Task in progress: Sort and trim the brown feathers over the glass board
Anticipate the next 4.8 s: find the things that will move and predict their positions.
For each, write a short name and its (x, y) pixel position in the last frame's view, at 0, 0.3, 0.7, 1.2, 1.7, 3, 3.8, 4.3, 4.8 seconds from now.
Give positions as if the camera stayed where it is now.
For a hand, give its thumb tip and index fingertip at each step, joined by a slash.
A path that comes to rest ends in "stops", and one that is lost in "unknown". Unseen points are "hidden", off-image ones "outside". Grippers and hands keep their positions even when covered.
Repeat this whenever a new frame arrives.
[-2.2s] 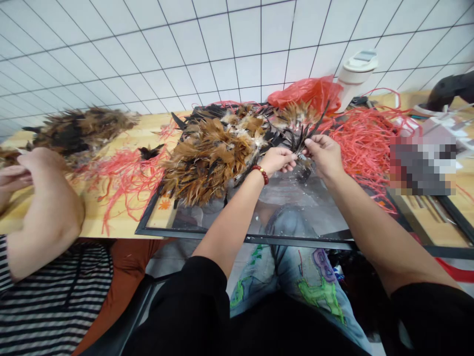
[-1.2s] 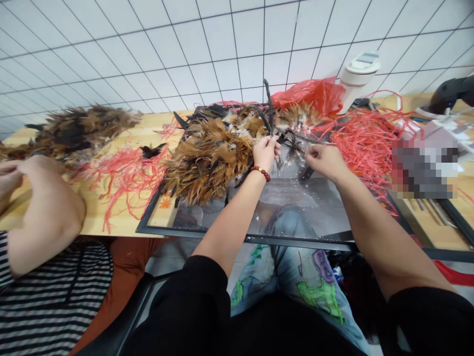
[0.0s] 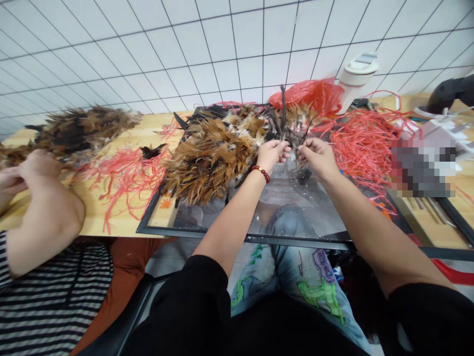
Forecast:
bunch of long dark feathers: (282, 125) (296, 131) (299, 132) (283, 125) (293, 125) (276, 120) (274, 121) (272, 121) (291, 127)
left hand: (286, 142)/(287, 145) (298, 149)/(296, 153) (298, 153)/(296, 158) (288, 143)/(290, 146) (298, 145)/(297, 150) (283, 140)/(284, 143) (283, 140)/(282, 143) (281, 139)/(280, 142) (297, 144)/(295, 148)
right hand: (296, 147)/(301, 150) (297, 146)/(303, 149) (302, 139)/(305, 150) (306, 137)/(305, 142) (291, 148)/(297, 155) (306, 153)/(305, 153) (294, 159)/(293, 156) (303, 156)/(305, 155) (300, 142)/(310, 146)

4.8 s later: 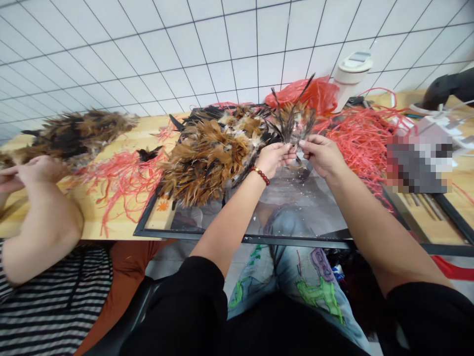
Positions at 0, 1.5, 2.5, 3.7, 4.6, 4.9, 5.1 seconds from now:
bunch of long dark feathers: (286, 127) (276, 121) (294, 128) (307, 128) (260, 118) (269, 121) (258, 117)
left hand: (292, 143)/(291, 148) (279, 138)/(279, 142) (299, 151)/(294, 157) (296, 153)/(294, 159) (269, 137)/(273, 140) (277, 139)/(280, 141) (271, 133)/(275, 134)
right hand: (295, 142)/(306, 146) (303, 136)/(311, 136) (292, 143)/(297, 152) (291, 145)/(297, 149) (299, 149)/(293, 149) (294, 154)/(290, 153) (294, 160)/(291, 163)

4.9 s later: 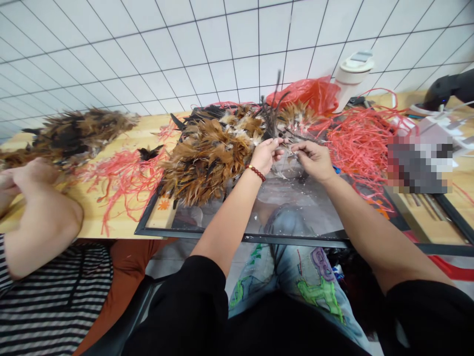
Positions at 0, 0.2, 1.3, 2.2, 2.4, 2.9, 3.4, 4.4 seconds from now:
bunch of long dark feathers: (271, 121) (260, 116) (294, 126) (293, 122) (271, 118) (255, 116) (254, 115) (274, 120)
left hand: (279, 139)/(281, 140) (273, 133)/(276, 133) (291, 148)/(292, 152) (293, 144)/(295, 147) (274, 138)/(280, 140) (261, 137)/(267, 136) (260, 133)/(266, 134) (278, 142)/(281, 144)
right hand: (295, 153)/(291, 152) (296, 159)/(292, 162) (294, 144)/(299, 147) (296, 149)/(301, 133) (311, 138)/(309, 136) (285, 137)/(288, 135) (290, 135)/(288, 137) (304, 144)/(307, 144)

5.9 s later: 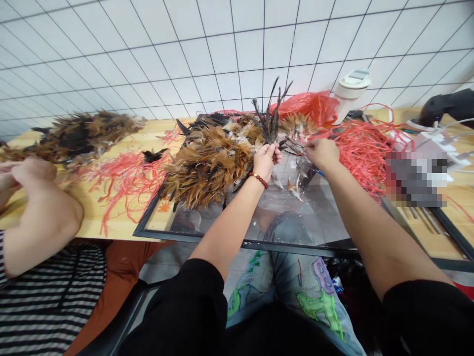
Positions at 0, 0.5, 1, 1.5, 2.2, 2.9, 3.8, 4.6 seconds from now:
bunch of long dark feathers: (270, 125) (272, 128) (284, 133) (276, 128) (278, 126) (284, 128) (288, 128) (270, 120)
left hand: (275, 144)/(278, 147) (275, 147)/(278, 149) (285, 151)/(287, 154) (279, 148)/(282, 150) (280, 146)/(283, 149) (285, 149)/(287, 152) (285, 151)/(288, 155) (273, 142)/(277, 145)
right hand: (305, 152)/(306, 153) (292, 145)/(300, 149) (290, 145)/(297, 149) (290, 144)/(300, 153) (297, 146)/(301, 143) (295, 142)/(302, 148) (295, 143)/(298, 141) (294, 161)/(288, 161)

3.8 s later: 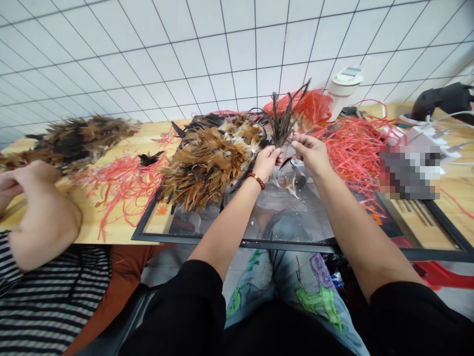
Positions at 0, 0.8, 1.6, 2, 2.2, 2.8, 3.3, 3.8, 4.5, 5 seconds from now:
bunch of long dark feathers: (281, 127) (263, 119) (264, 124) (278, 127) (276, 128) (289, 133) (290, 133) (264, 135) (266, 134) (278, 137)
single dark feather: (285, 162) (285, 163) (299, 145) (297, 143) (303, 137) (304, 140) hidden hidden hidden hidden
left hand: (279, 149)/(282, 154) (268, 142)/(271, 144) (271, 144)/(273, 147) (282, 149)/(283, 152) (277, 152)/(281, 154) (286, 158)/(287, 162) (287, 160)/(285, 165) (270, 154)/(274, 155) (273, 156)/(275, 158) (280, 161)/(279, 166)
right hand: (288, 141)/(292, 140) (289, 159)/(283, 159) (301, 146)/(300, 145) (285, 146)/(286, 147) (288, 146)/(292, 153) (292, 142)/(294, 148) (280, 152)/(286, 160) (313, 145)/(311, 146) (287, 143)/(292, 144) (279, 152)/(284, 152)

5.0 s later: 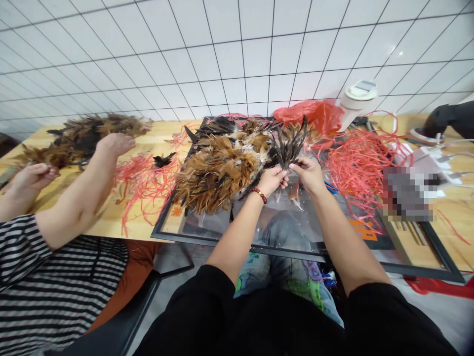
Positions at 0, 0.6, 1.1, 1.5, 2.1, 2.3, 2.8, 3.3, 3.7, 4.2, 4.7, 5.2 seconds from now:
bunch of long dark feathers: (287, 150) (301, 154) (303, 154) (295, 151) (228, 133) (223, 135) (231, 135) (271, 138) (285, 145) (262, 135) (317, 156) (318, 160)
small tuft of black feathers: (276, 156) (276, 156) (276, 156) (276, 156) (273, 160) (283, 158) (294, 151) (294, 149) hidden hidden hidden hidden
left hand: (287, 172)/(286, 177) (298, 181)/(293, 187) (292, 179)/(291, 182) (296, 175)/(292, 182) (245, 149)/(249, 157) (240, 149)/(246, 155) (247, 148)/(252, 156) (276, 160)/(276, 166) (283, 167)/(284, 173) (272, 155)/(274, 160) (303, 181)/(295, 183) (288, 167)/(287, 169)
right hand: (288, 166)/(292, 164) (290, 172)/(295, 179) (285, 168)/(293, 174) (288, 169)/(295, 176) (279, 160)/(275, 160) (292, 158)/(286, 159) (282, 166)/(276, 165) (297, 161)/(289, 161) (294, 165)/(287, 163) (284, 170)/(281, 170) (296, 166)/(301, 174) (295, 162)/(299, 169)

